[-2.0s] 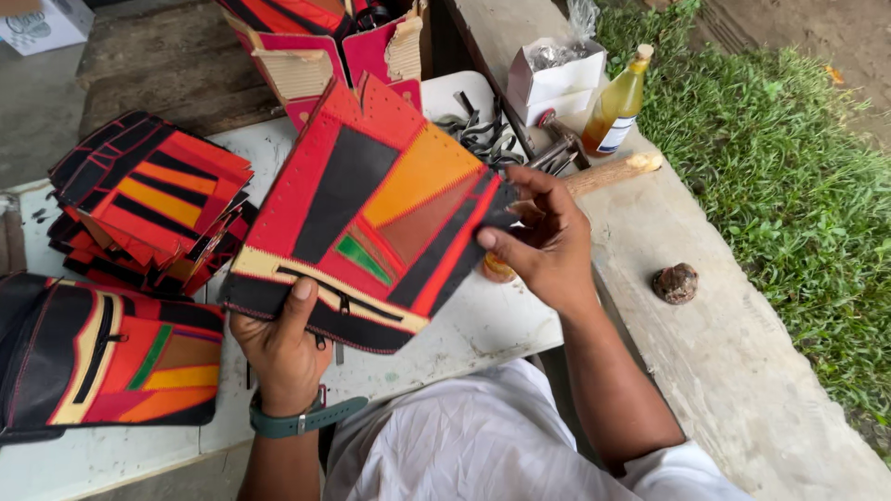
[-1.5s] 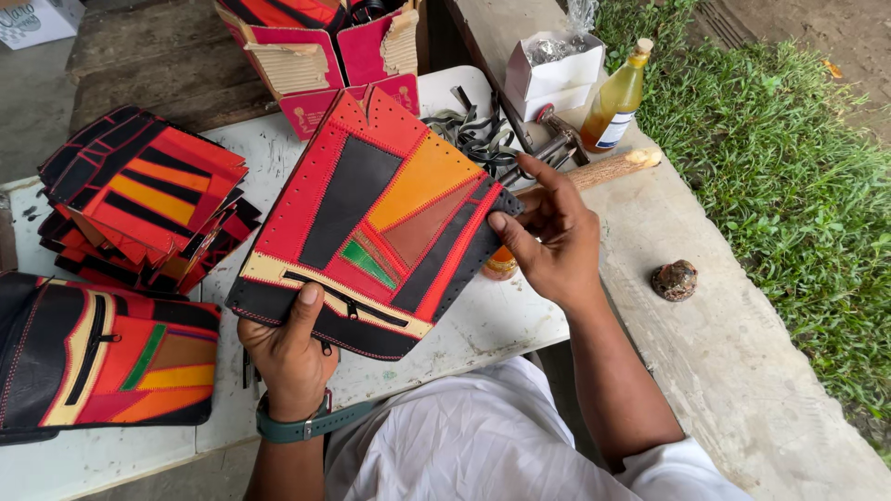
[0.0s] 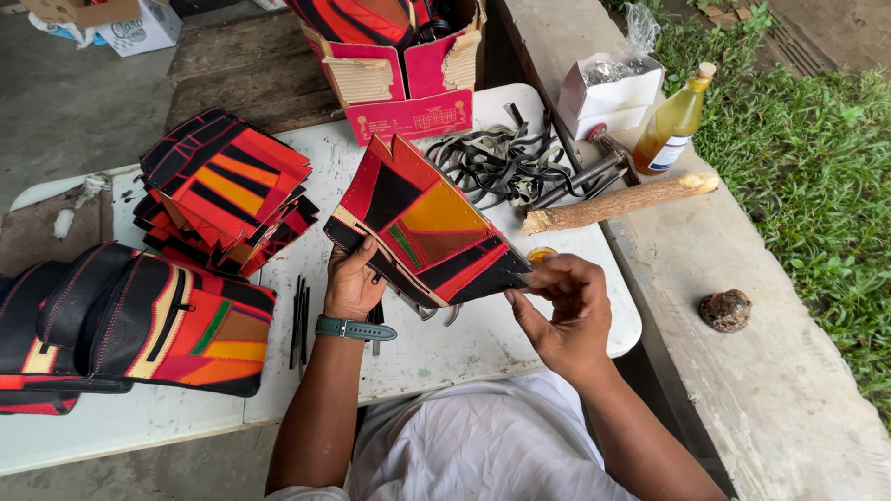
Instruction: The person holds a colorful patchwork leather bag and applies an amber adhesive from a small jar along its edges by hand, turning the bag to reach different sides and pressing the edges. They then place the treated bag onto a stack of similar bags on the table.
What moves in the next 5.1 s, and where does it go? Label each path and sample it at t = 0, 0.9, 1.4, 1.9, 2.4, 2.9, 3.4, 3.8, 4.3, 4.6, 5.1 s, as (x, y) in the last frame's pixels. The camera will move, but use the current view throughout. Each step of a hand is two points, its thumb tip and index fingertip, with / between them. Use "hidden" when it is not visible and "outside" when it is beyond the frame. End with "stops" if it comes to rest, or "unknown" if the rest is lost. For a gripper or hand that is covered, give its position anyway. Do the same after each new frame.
patchwork leather bag with punched edges: (422, 230) (480, 291) (473, 261) (433, 231) (447, 232) (419, 235) (398, 251) (380, 258) (392, 277) (413, 305) (471, 307)
left hand: (376, 224)/(374, 189) (409, 339)/(424, 315) (407, 297)/(417, 270) (390, 268)/(393, 240) (414, 276)/(416, 257) (390, 290)/(381, 258) (367, 300)/(361, 272) (348, 306)/(331, 274) (349, 302)/(332, 265) (365, 307)/(360, 270) (422, 278)/(439, 232)
right hand: (511, 298)/(547, 260) (602, 251)/(552, 209) (503, 301)/(522, 242) (494, 287)/(532, 199) (482, 306)/(482, 253) (530, 266)/(575, 190) (546, 291)/(561, 226) (548, 305)/(548, 272) (545, 309)/(545, 273) (570, 316)/(561, 280) (625, 224)/(562, 202)

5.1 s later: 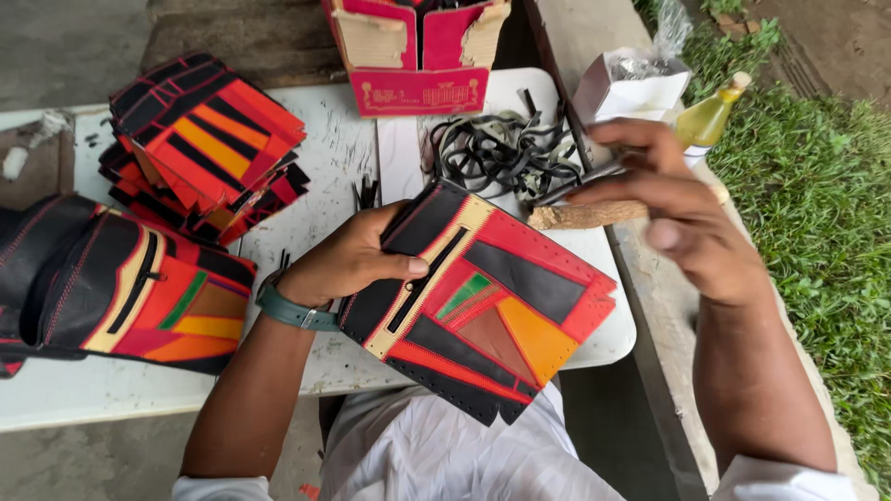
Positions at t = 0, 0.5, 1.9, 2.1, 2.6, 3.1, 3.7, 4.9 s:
patchwork leather bag with punched edges: (473, 303) (495, 300) (467, 253) (456, 244) (430, 266) (424, 246) (429, 258) (415, 260)
left hand: (425, 268)/(446, 220) (440, 261)/(464, 211) (449, 221)/(441, 174) (418, 219)/(387, 186) (449, 258)/(429, 260) (445, 262)/(429, 267) (438, 255)/(436, 261) (459, 271)/(443, 279)
right hand: (665, 240)/(590, 205) (612, 212)/(543, 176) (537, 252)/(536, 192) (498, 234)/(509, 191) (458, 266)/(486, 202) (466, 259)/(498, 208) (504, 236)/(504, 194) (483, 259)/(473, 214)

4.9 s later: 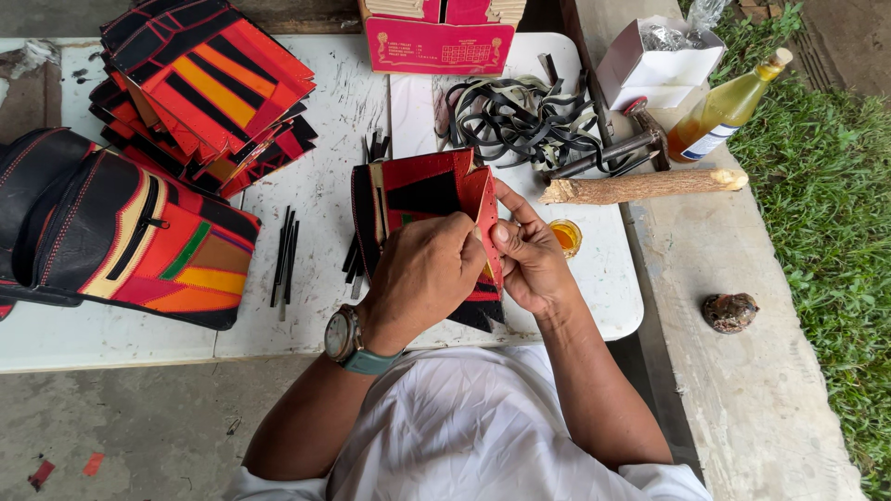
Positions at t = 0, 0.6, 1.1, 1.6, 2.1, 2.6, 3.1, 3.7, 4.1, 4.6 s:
patchwork leather bag with punched edges: (429, 223) (428, 231) (478, 245) (408, 206) (380, 185) (330, 192) (193, 145) (170, 174) (153, 200) (193, 178)
bundle of long black strips: (362, 209) (362, 209) (362, 209) (362, 209) (362, 209) (362, 209) (362, 209) (355, 155) (327, 206) (327, 206)
left hand: (477, 236)/(459, 243) (480, 238)/(465, 245) (385, 203)/(354, 170) (363, 238)/(368, 209) (326, 232)/(318, 185) (282, 221)/(270, 201) (151, 218)/(124, 179) (105, 252)/(75, 219) (100, 273)/(65, 239) (125, 264)/(103, 220)
right hand: (498, 226)/(489, 179) (498, 228)/(515, 176) (556, 228)/(583, 162) (590, 253)/(618, 187) (543, 280)/(553, 245) (568, 295)/(567, 243) (590, 266)/(603, 221) (307, 264)/(292, 231) (421, 332)/(390, 290) (485, 155)/(467, 67)

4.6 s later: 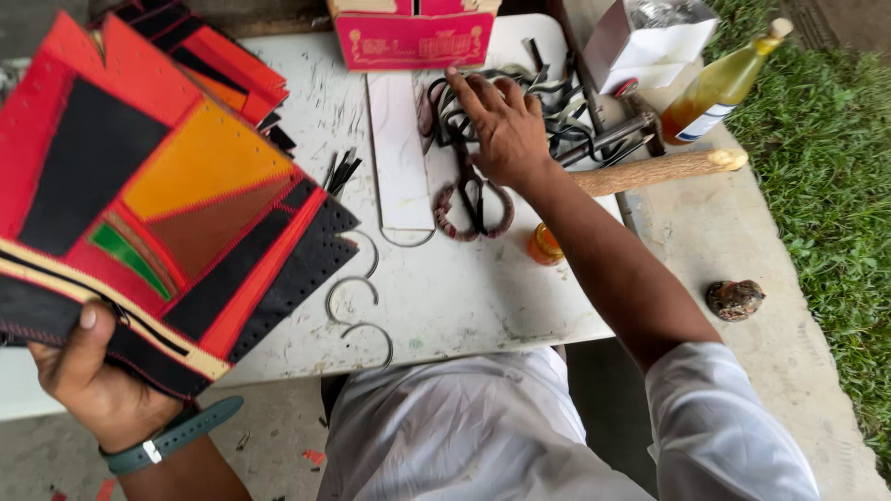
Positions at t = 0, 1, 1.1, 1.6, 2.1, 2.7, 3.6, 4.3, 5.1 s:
patchwork leather bag with punched edges: (160, 209) (195, 208) (177, 204) (453, 297) (508, 307) (495, 307) (397, 270) (451, 266) (506, 287)
tangle of black and grey straps: (515, 114) (579, 113) stops
left hand: (95, 310)/(66, 264) (138, 283)/(96, 258) (128, 284)/(92, 261) (385, 283)/(396, 235) (444, 276)/(460, 231) (431, 274)/(446, 228) (331, 251)/(335, 211) (405, 243)/(417, 207) (472, 258)/(495, 218)
right hand: (472, 150)/(445, 60) (430, 266)/(401, 213) (413, 278)/(382, 223) (596, 203)/(529, 183) (538, 205)/(470, 177) (555, 228)/(495, 195) (558, 277)/(551, 241) (591, 292)/(577, 254) (586, 229)/(550, 184)

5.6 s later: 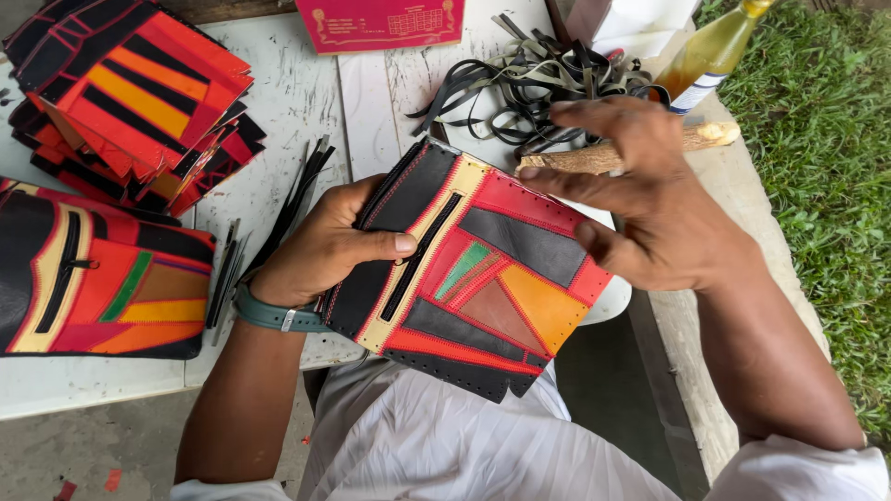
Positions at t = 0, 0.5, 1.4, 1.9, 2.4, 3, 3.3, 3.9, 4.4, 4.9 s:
patchwork leather bag with punched edges: (466, 271) (449, 262) (428, 259) (420, 256) (406, 171) (299, 132) (322, 144) (356, 151) (373, 151) (374, 151)
left hand: (411, 243)/(428, 208) (378, 239)/(392, 199) (352, 235)/(360, 196) (348, 238)/(352, 200) (239, 158)/(277, 124) (342, 215)/(324, 195) (359, 237)/(333, 199) (380, 238)/(360, 204) (392, 249)/(377, 220) (394, 251)/(382, 225)
right hand: (587, 233)/(541, 188) (618, 248)/(572, 200) (638, 256)/(582, 199) (605, 247)/(577, 200) (521, 209)/(554, 121) (554, 265)/(548, 218) (531, 263)/(538, 222) (569, 287)/(563, 248) (588, 280)/(580, 179) (578, 268)/(574, 177)

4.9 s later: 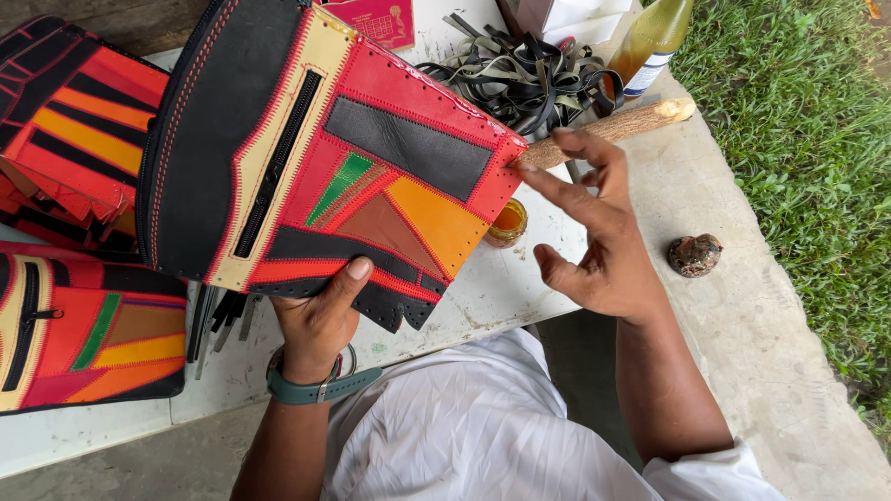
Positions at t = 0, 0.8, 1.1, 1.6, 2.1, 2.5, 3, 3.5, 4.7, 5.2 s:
patchwork leather bag with punched edges: (331, 167) (332, 171) (330, 173) (331, 171) (326, 164) (332, 168) (329, 167) (328, 164) (322, 157) (335, 149)
left hand: (363, 264)/(348, 240) (365, 265)/(347, 237) (365, 265)/(347, 238) (362, 265)/(344, 238) (354, 263)/(338, 238) (355, 261)/(338, 233) (353, 258)/(331, 227) (352, 255)/(325, 221) (367, 250)/(341, 216) (377, 245)/(353, 217)
right hand: (548, 261)/(530, 172) (536, 248)/(520, 174) (537, 242)/(524, 172) (529, 242)/(515, 179) (526, 239)/(513, 178) (534, 225)/(547, 153) (526, 257)/(518, 174) (519, 256)/(491, 205) (508, 261)/(508, 227) (544, 281)/(525, 219)

